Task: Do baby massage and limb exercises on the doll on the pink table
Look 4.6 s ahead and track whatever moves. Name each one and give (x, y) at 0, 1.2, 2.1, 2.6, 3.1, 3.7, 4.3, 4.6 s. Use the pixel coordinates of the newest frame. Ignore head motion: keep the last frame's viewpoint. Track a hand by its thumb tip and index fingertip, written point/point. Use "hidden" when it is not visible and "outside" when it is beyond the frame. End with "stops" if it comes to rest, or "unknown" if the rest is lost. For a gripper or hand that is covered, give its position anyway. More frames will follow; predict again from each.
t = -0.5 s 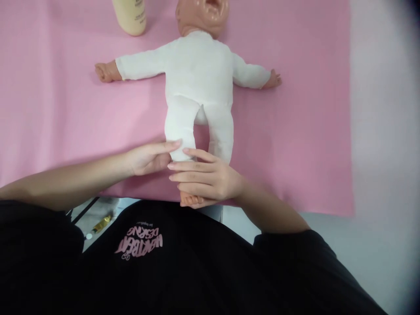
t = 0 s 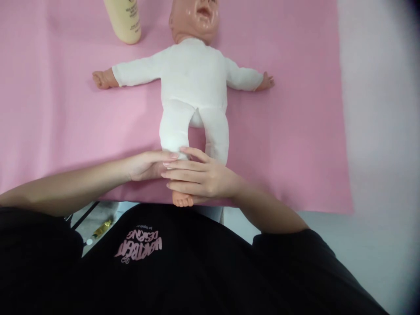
left hand: (182, 155)/(195, 166) (180, 198)/(196, 187) (179, 195)/(199, 178) (179, 178)/(198, 170) (176, 169)/(180, 169) (175, 152)/(189, 157) (171, 124)/(171, 120) (172, 149)/(171, 132)
right hand: (178, 203)/(167, 194) (181, 211)/(170, 192) (179, 212)/(174, 191) (175, 199)/(166, 187) (177, 195)/(165, 184) (185, 208)/(173, 189) (191, 159)/(195, 157) (191, 158)/(200, 159)

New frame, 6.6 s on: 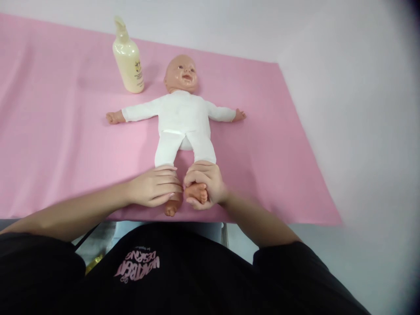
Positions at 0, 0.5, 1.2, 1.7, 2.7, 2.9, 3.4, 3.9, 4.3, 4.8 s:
left hand: (174, 194)/(183, 195) (180, 206)/(187, 200) (175, 188)/(187, 185) (175, 191)/(184, 190) (177, 200)/(182, 200) (176, 199)/(181, 200) (176, 197)/(180, 201) (177, 195)/(178, 198) (175, 188)/(179, 192) (175, 184)/(179, 189)
right hand: (184, 200)/(189, 188) (192, 209)/(179, 197) (187, 175)/(188, 179) (181, 198)/(187, 185) (178, 202)/(185, 193) (180, 196)/(185, 192) (182, 193)/(187, 196) (175, 199)/(192, 198) (175, 210)/(195, 199) (174, 215)/(193, 202)

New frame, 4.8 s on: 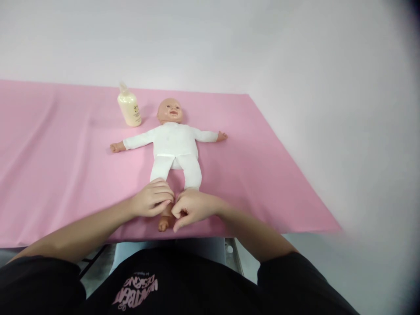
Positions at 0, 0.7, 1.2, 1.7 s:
left hand: (170, 200)/(174, 204) (169, 186)/(176, 179) (165, 160)/(167, 149) (164, 107)/(161, 102)
right hand: (170, 231)/(188, 217) (173, 193)/(179, 209) (190, 157)/(189, 147) (189, 153)/(192, 145)

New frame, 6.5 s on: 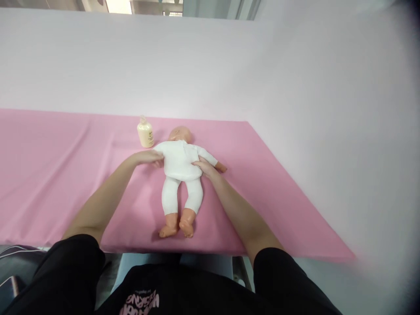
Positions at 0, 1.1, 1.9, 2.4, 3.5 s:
right hand: (190, 161)/(187, 157) (175, 159)/(170, 151) (181, 166)/(186, 155) (178, 158)/(177, 147) (190, 154)/(192, 147)

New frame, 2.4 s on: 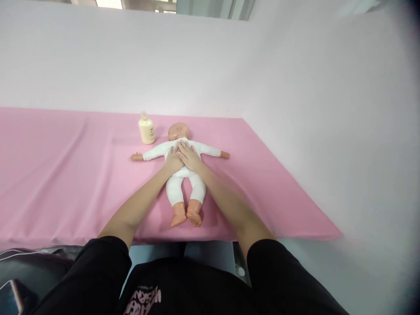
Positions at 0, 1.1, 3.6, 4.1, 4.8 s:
right hand: (179, 154)/(177, 143) (191, 149)/(192, 142) unknown

